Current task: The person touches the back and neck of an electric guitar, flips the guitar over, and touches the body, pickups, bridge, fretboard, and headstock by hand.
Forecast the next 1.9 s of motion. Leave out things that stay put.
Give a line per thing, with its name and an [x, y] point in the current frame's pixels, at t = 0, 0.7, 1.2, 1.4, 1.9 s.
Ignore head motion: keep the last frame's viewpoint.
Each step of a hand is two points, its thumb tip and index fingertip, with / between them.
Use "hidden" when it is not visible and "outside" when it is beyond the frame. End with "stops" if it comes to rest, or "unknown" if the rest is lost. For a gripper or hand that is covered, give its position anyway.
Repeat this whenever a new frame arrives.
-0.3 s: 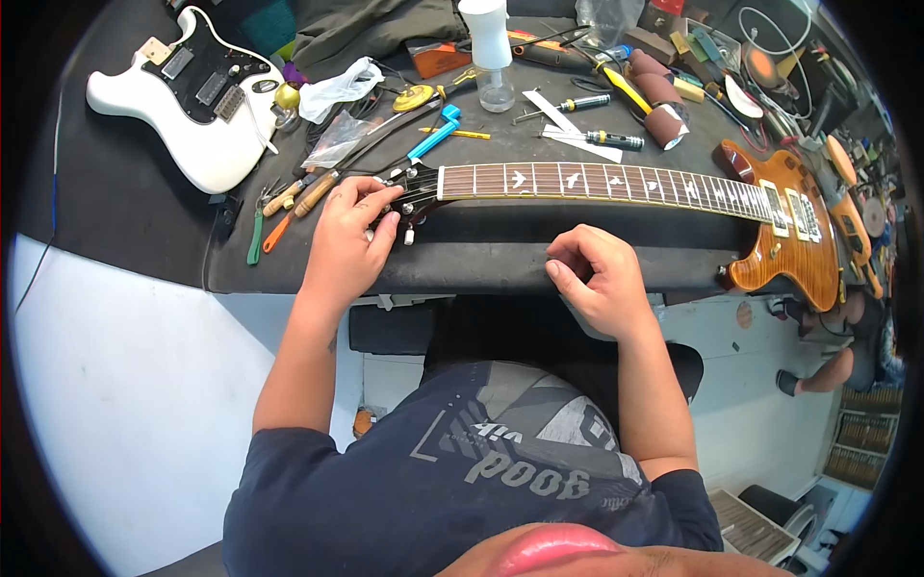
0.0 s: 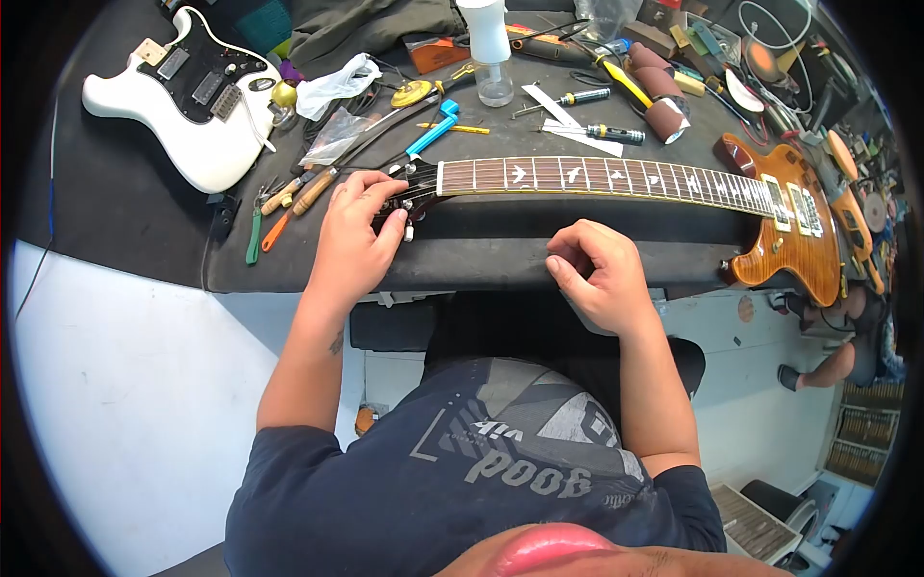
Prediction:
left hand: [397, 212]/[400, 185] [402, 214]/[389, 190] [416, 214]/[408, 188] [409, 211]/[401, 185] [404, 212]/[392, 188]

